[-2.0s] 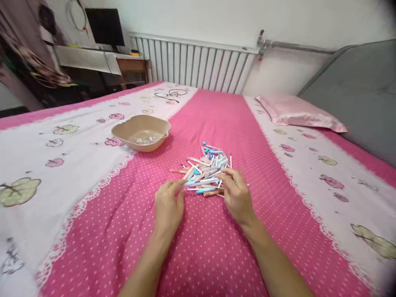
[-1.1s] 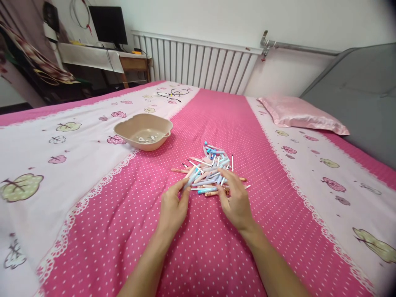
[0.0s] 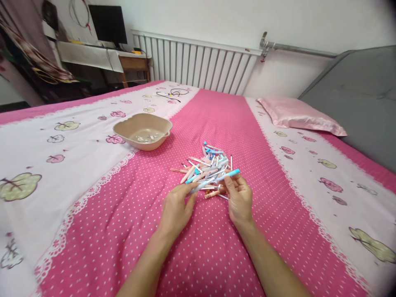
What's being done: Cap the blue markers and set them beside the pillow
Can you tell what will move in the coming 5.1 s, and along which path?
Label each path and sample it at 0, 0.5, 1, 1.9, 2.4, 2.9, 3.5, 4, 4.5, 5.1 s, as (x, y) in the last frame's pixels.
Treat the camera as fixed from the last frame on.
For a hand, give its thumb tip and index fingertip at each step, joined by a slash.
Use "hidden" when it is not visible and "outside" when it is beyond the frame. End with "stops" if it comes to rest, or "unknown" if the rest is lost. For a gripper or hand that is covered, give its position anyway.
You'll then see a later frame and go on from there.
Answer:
light blue marker with turquoise end: (212, 181) (213, 182) (211, 183) (212, 184) (215, 186) (214, 184) (217, 189) (214, 184) (214, 185) (215, 190)
small blue marker cap: (236, 172) (235, 173) (229, 174) (226, 175) (230, 176) (227, 175) (230, 179) (225, 174) (226, 175) (229, 181)
left hand: (195, 193)/(200, 184) (195, 195)/(202, 186) (196, 195)/(203, 186) (200, 197)/(207, 189) (202, 200)/(208, 190) (201, 198)/(208, 192) (205, 203)/(212, 193) (202, 199)/(210, 193) (202, 197)/(209, 193) (203, 201)/(204, 198)
right hand: (226, 177)/(226, 172) (225, 179)/(224, 170) (219, 182)/(217, 170) (214, 187)/(213, 171) (213, 186)/(216, 184) (217, 185)/(219, 167) (214, 185)/(217, 175) (214, 188)/(215, 170) (213, 189)/(213, 168) (210, 194)/(211, 179)

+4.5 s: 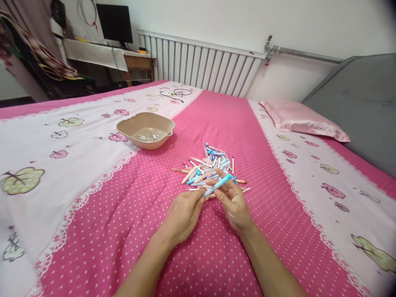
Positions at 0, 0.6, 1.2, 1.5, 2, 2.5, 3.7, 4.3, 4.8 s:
light blue marker with turquoise end: (217, 186) (217, 191) (221, 187) (219, 188) (217, 189) (217, 197) (203, 173) (196, 180) (196, 180)
small blue marker cap: (229, 177) (232, 183) (236, 176) (237, 178) (236, 179) (231, 196) hidden hidden hidden
left hand: (204, 198)/(211, 194) (204, 201)/(205, 199) (209, 200)/(207, 211) (209, 201)/(210, 198) (206, 201)/(207, 193) (207, 202)/(212, 196) (190, 176)/(195, 173) (198, 177)/(201, 169) (195, 178)/(199, 170)
right hand: (215, 190)/(216, 169) (212, 195)/(213, 180) (222, 187)/(224, 176) (221, 187)/(223, 178) (217, 190)/(220, 181) (208, 201)/(209, 194) (230, 179)/(232, 174) stops

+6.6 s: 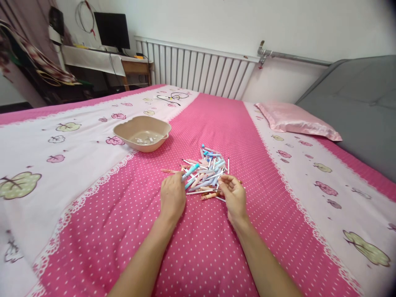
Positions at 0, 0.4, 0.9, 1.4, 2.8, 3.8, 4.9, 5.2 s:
light blue marker with turquoise end: (189, 172) (205, 184) (206, 185) (208, 184) (208, 183) (187, 171) (184, 183) (188, 182)
small blue marker cap: hidden hidden hidden (226, 177) (218, 176) (189, 160) (183, 160) (186, 157)
left hand: (182, 181)/(185, 175) (197, 191)/(203, 182) (201, 194)/(205, 186) (195, 192)/(201, 186) (197, 194)/(202, 192) (191, 184)/(195, 185) (187, 182)/(196, 184) (190, 183)/(199, 184)
right hand: (220, 180)/(221, 178) (204, 192)/(201, 189) (206, 193)/(200, 187) (222, 180)/(225, 172) (213, 190)/(223, 169) unknown

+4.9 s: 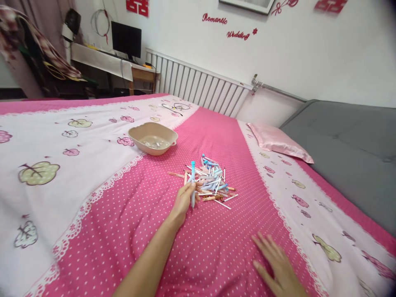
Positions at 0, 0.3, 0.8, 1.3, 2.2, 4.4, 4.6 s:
light blue marker with turquoise end: (193, 184) (196, 183) (197, 181) (230, 166) (268, 177) (269, 181) (269, 181)
small blue marker cap: (193, 164) (197, 162) (196, 162) (229, 148) (267, 167) (265, 173) (265, 173)
left hand: (196, 183)/(202, 186) (200, 183)/(205, 185) (201, 183)/(206, 183) (206, 182)/(209, 182) (207, 184)/(207, 188) unknown
right hand: (257, 261)/(255, 236) (231, 248)/(222, 227) (195, 203)/(194, 199) (230, 182)/(227, 181) (269, 186)/(269, 186) (250, 172)/(256, 172) (250, 170)/(257, 170)

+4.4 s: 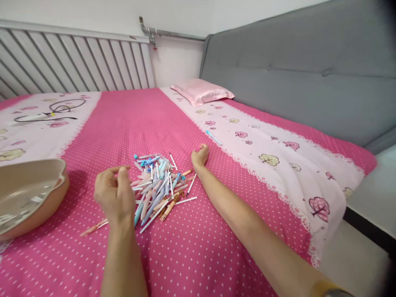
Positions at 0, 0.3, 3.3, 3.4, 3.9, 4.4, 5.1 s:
right hand: (194, 146)/(199, 141) (194, 144)/(199, 139) (186, 152)/(188, 149) (186, 152)/(188, 149) (185, 152)/(187, 148) (191, 153)/(192, 149) (190, 167)/(196, 165)

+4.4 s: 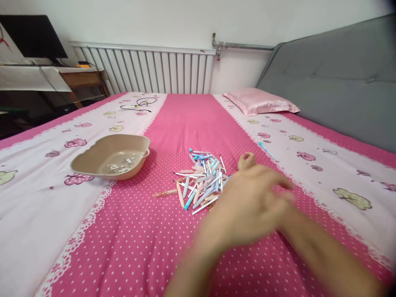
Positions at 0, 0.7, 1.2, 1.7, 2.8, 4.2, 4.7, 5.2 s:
thin white pen refill: (245, 194) (245, 194) (245, 196) (234, 178) hidden hidden hidden hidden
right hand: (243, 157)/(244, 154) (242, 169)/(248, 170) (239, 185)/(238, 173) (233, 169)/(233, 164) (223, 179)/(217, 179) (227, 169)/(222, 168) (225, 171)/(220, 171) (228, 168)/(226, 167)

